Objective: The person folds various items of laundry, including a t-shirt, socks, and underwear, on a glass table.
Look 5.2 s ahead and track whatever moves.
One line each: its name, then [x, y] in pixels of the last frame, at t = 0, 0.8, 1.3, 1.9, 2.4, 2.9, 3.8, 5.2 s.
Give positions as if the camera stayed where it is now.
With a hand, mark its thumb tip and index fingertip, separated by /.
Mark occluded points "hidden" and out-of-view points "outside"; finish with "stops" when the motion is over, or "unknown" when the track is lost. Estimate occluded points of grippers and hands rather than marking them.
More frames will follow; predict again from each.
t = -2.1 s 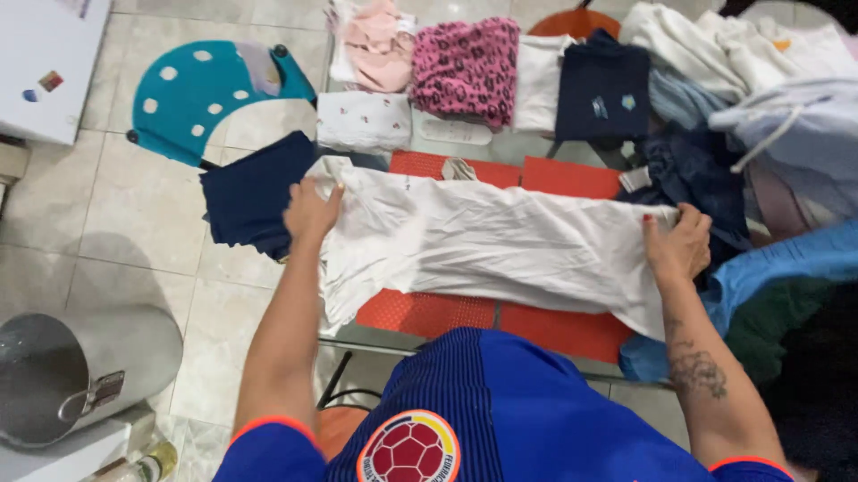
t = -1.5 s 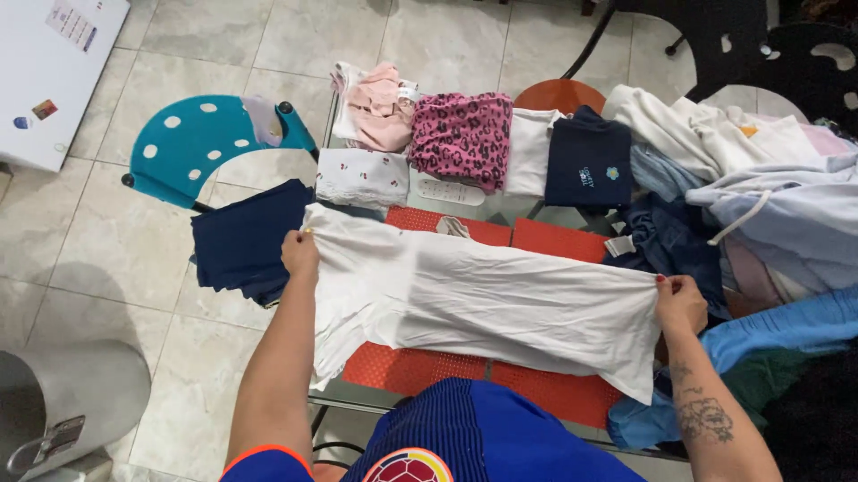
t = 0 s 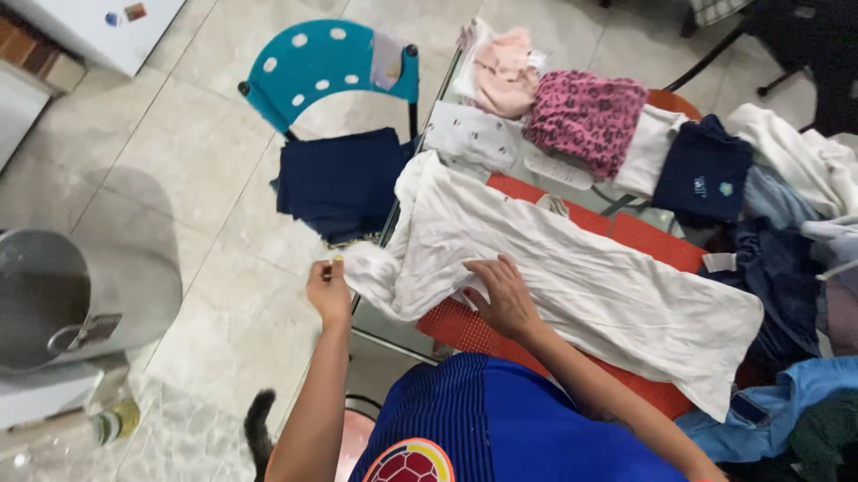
white long-sleeved shirt: [556, 278] [536, 268] [552, 264] [575, 276] [569, 269] [574, 270] [577, 275] [578, 278]
left hand: [346, 260]/[344, 266] [464, 243]/[434, 203] [455, 235]/[455, 233] [446, 229]/[440, 230] [438, 242]/[432, 235] [440, 245]/[440, 224] [441, 216]/[439, 218] [462, 210]/[455, 202]
right hand: [467, 293]/[468, 264] [486, 165]/[473, 151] [591, 123]/[605, 74] [528, 223]/[546, 194] [650, 274]/[648, 269] [624, 267]/[635, 266] [707, 265]/[700, 260] [660, 304]/[682, 301]

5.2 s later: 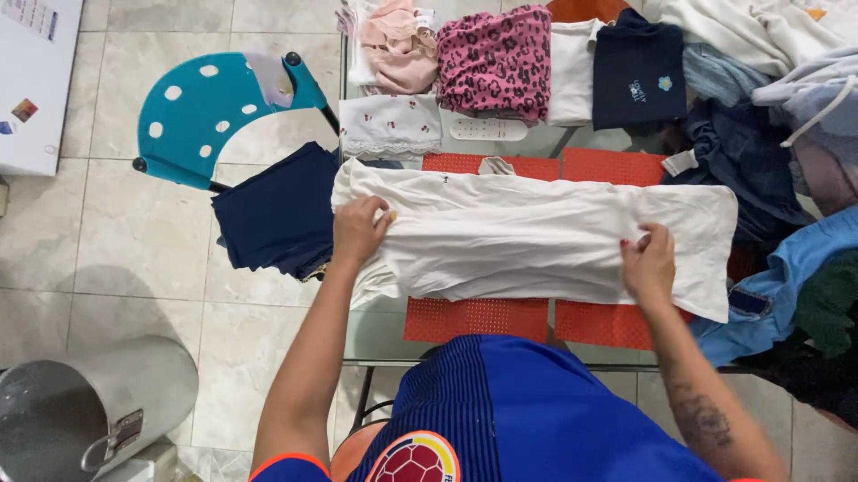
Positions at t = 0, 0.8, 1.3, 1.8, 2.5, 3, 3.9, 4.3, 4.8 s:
white long-sleeved shirt: [530, 241] [528, 233] [524, 228] [532, 233] [525, 239] [523, 234] [519, 239] [485, 240] [476, 230]
left hand: [394, 215]/[385, 209] [422, 268]/[409, 248] [365, 205]/[357, 205] [461, 248]/[458, 226] [415, 251]/[394, 217] [500, 243]/[490, 213] [637, 251]/[628, 217] [572, 231]/[560, 221] [555, 220]/[544, 209]
right hand: [621, 237]/[641, 226] [570, 201]/[586, 182] [563, 230]/[586, 192] [605, 193]/[627, 186] [557, 234]/[583, 194] [662, 260]/[716, 240] [641, 247]/[669, 230] [555, 290]/[569, 244] [562, 280]/[589, 241]

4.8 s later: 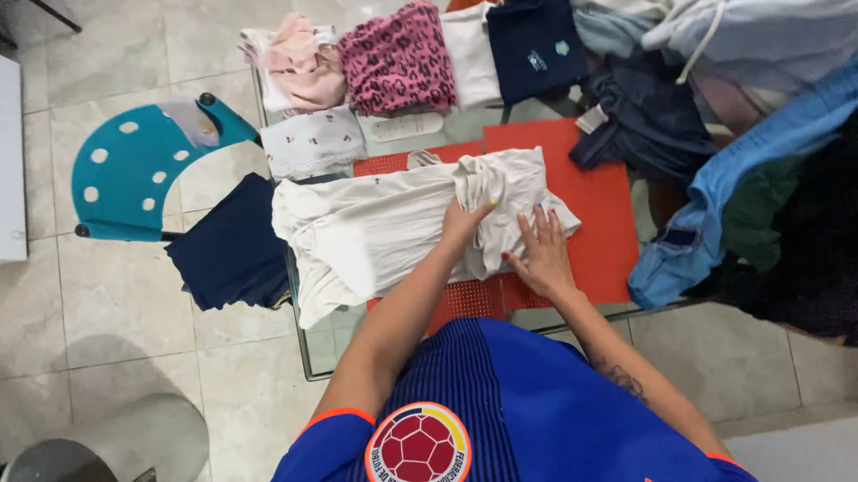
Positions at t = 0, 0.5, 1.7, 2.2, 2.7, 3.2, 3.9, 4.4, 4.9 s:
left hand: [488, 202]/[478, 194] [454, 207]/[446, 202] [432, 175]/[437, 165] [430, 178]/[430, 170] [424, 171]/[419, 165] [417, 165]/[413, 144] [444, 197]/[429, 169] [517, 168]/[513, 160] [500, 136]/[501, 134]
right hand: [505, 257]/[520, 215] [536, 272]/[535, 257] [452, 278]/[459, 257] [438, 276]/[456, 255] [451, 251]/[458, 218] [433, 244]/[439, 207] [505, 239]/[532, 212] [525, 255]/[529, 247] [532, 264]/[538, 257]

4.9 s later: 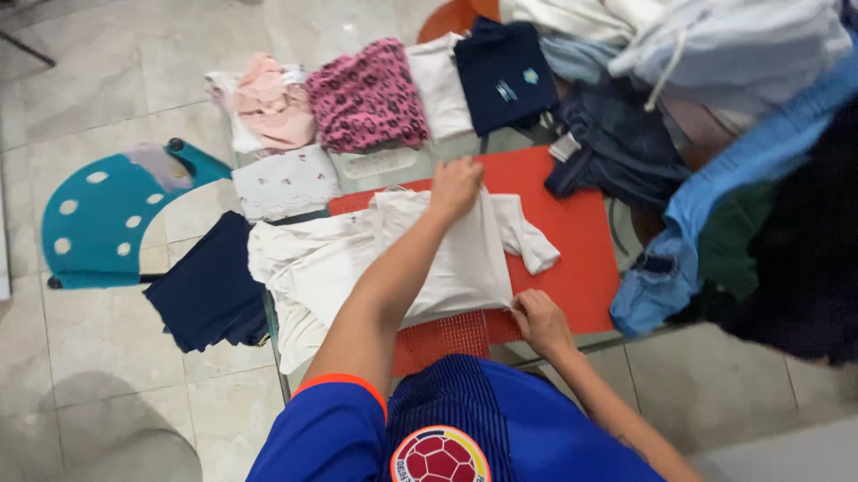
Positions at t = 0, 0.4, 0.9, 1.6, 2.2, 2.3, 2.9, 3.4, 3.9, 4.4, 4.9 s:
white long-sleeved shirt: [382, 261] [380, 277] [395, 285] [362, 284] [354, 288] [356, 287] [351, 294] [359, 295] [362, 286] [365, 287] [371, 293]
left hand: [478, 179]/[479, 176] [441, 258]/[425, 225] [451, 248]/[460, 237] [335, 274]/[320, 270] [323, 343]/[313, 346] [317, 351]/[315, 355] [293, 342]/[295, 353] [315, 294]/[301, 291] [305, 280]/[300, 277] [339, 268]/[321, 245] [354, 276]/[332, 251]
right hand: [512, 311]/[517, 303] [486, 272]/[507, 257] [471, 277]/[468, 247] [384, 341]/[364, 294] [385, 351]/[385, 338] [384, 351]/[388, 339] [393, 357]/[397, 344] [377, 338]/[365, 303] [389, 346]/[362, 312] [393, 353]/[366, 328] [384, 302]/[383, 254]

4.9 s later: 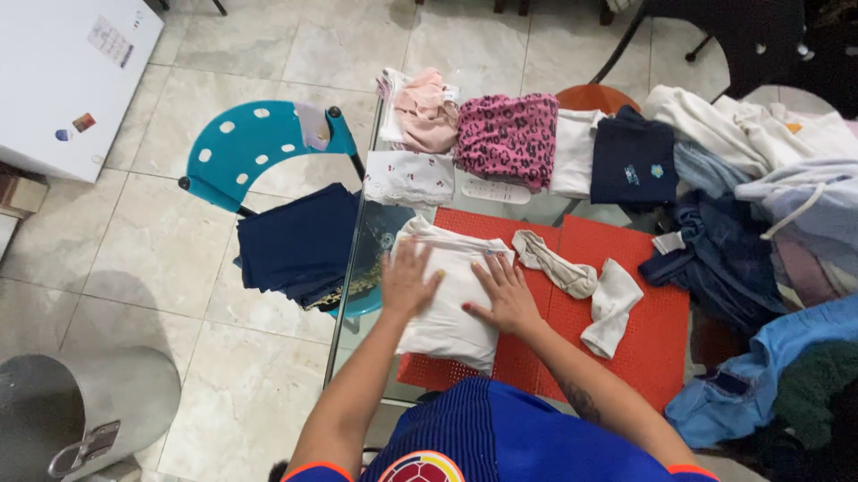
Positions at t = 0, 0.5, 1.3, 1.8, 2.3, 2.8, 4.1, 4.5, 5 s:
white long-sleeved shirt: [452, 295] [450, 287] [446, 284] [458, 270] [620, 373] outside outside outside outside
left hand: [442, 273]/[428, 243] [453, 312]/[448, 283] [437, 296]/[433, 272] [408, 258]/[411, 255] [552, 268]/[584, 284] [829, 414]/[811, 443] outside outside outside
right hand: [464, 307]/[476, 263] [486, 309]/[512, 287] [465, 293]/[458, 289] [494, 277]/[478, 271] [692, 414]/[660, 391] outside outside outside outside

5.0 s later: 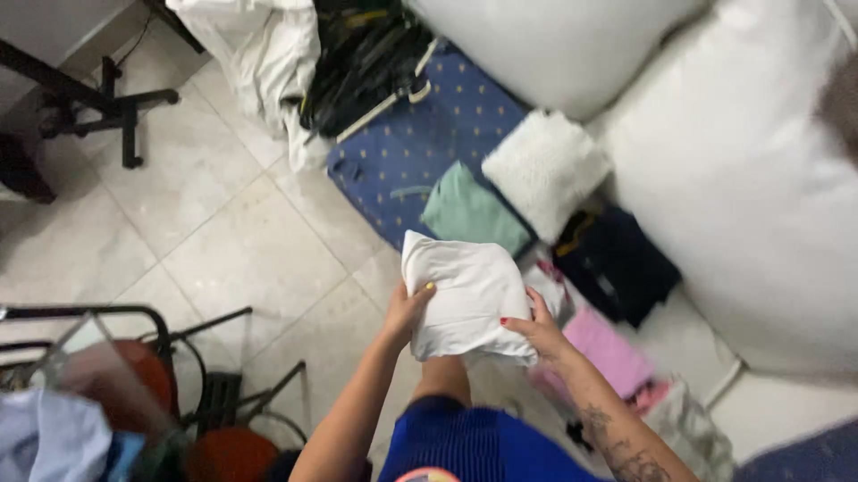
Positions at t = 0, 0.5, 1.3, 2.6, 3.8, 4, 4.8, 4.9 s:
white long-sleeved shirt: [465, 299] [401, 187] [417, 135] [417, 135] hidden hidden hidden hidden
left hand: [434, 287]/[428, 272] [385, 214]/[366, 211] [465, 214]/[475, 218] outside outside outside outside outside
right hand: [504, 319]/[522, 286] [451, 199]/[465, 161] [475, 223]/[466, 207] outside outside outside outside outside

